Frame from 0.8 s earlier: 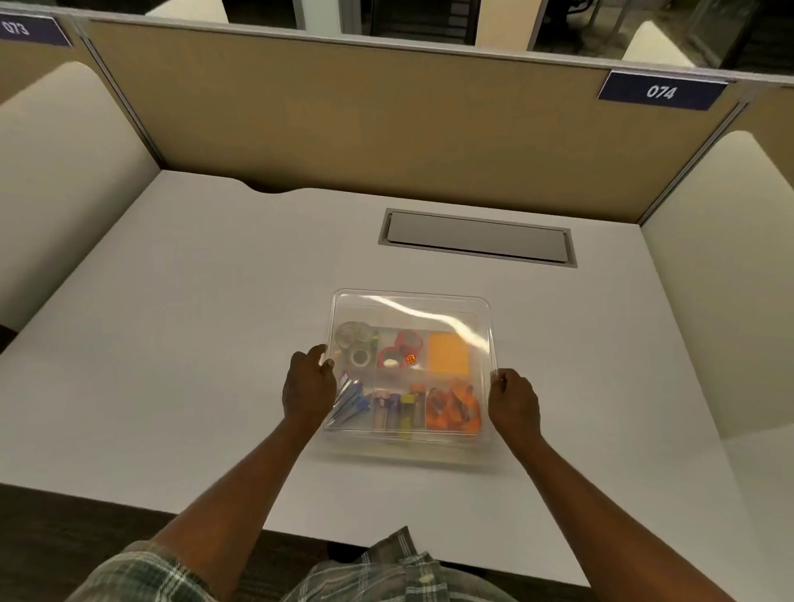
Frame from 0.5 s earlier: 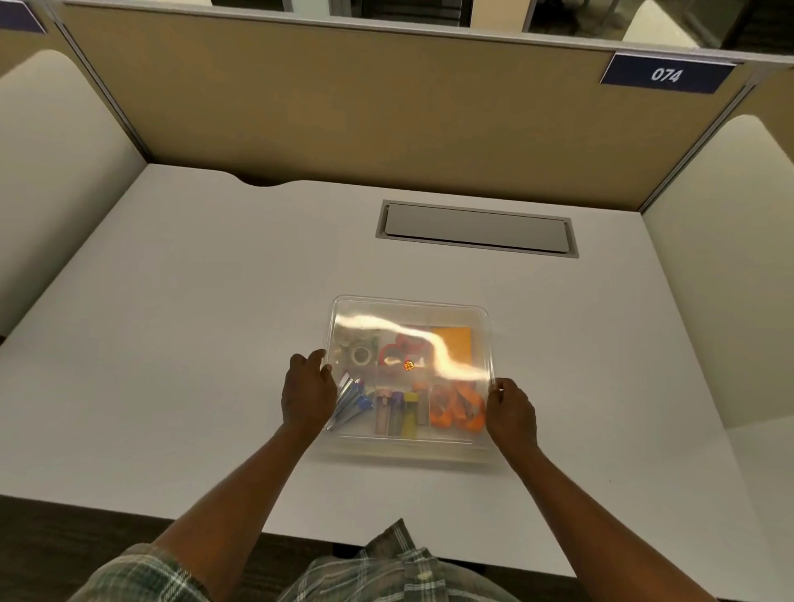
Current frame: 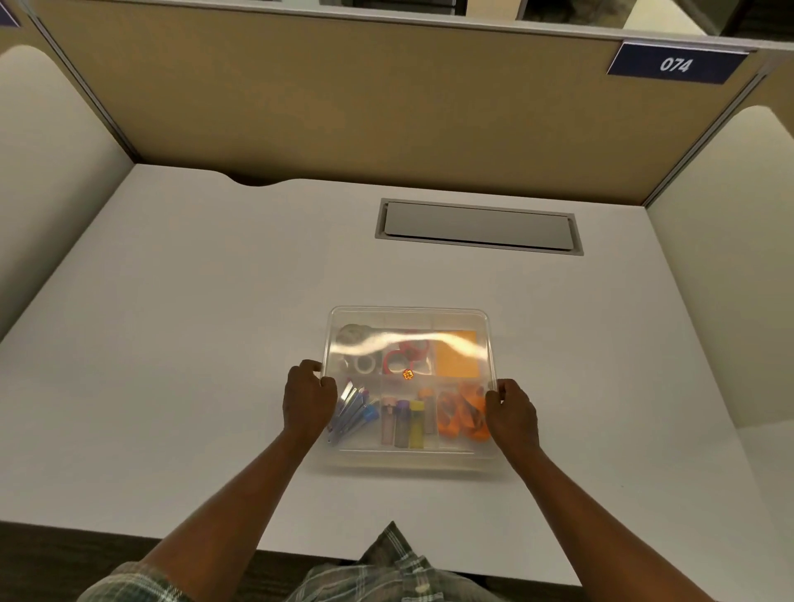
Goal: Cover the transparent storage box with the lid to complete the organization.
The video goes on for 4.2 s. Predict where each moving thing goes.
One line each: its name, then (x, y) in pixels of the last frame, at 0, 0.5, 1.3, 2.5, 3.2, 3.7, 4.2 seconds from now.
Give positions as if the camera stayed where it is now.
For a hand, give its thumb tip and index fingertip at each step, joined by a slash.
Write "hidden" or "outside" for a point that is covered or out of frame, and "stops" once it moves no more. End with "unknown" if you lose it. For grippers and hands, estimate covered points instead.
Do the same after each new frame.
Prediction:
clear plastic lid: (407, 376) (409, 376) (408, 378) (411, 379) (409, 378) (407, 373) (372, 371)
transparent storage box with stationery: (407, 393) (407, 393) (407, 393) (407, 393) (407, 393) (407, 393) (380, 387)
left hand: (323, 381)/(319, 369) (333, 309)/(333, 320) (337, 305)/(339, 316) (391, 413)/(343, 370) (387, 388)/(345, 346) (385, 373)/(346, 332) (347, 403)/(303, 366)
right hand: (497, 394)/(490, 392) (483, 323)/(484, 342) (480, 304)/(477, 325) (456, 402)/(496, 372) (456, 401)/(494, 369) (454, 396)/(494, 363) (451, 382)/(448, 370)

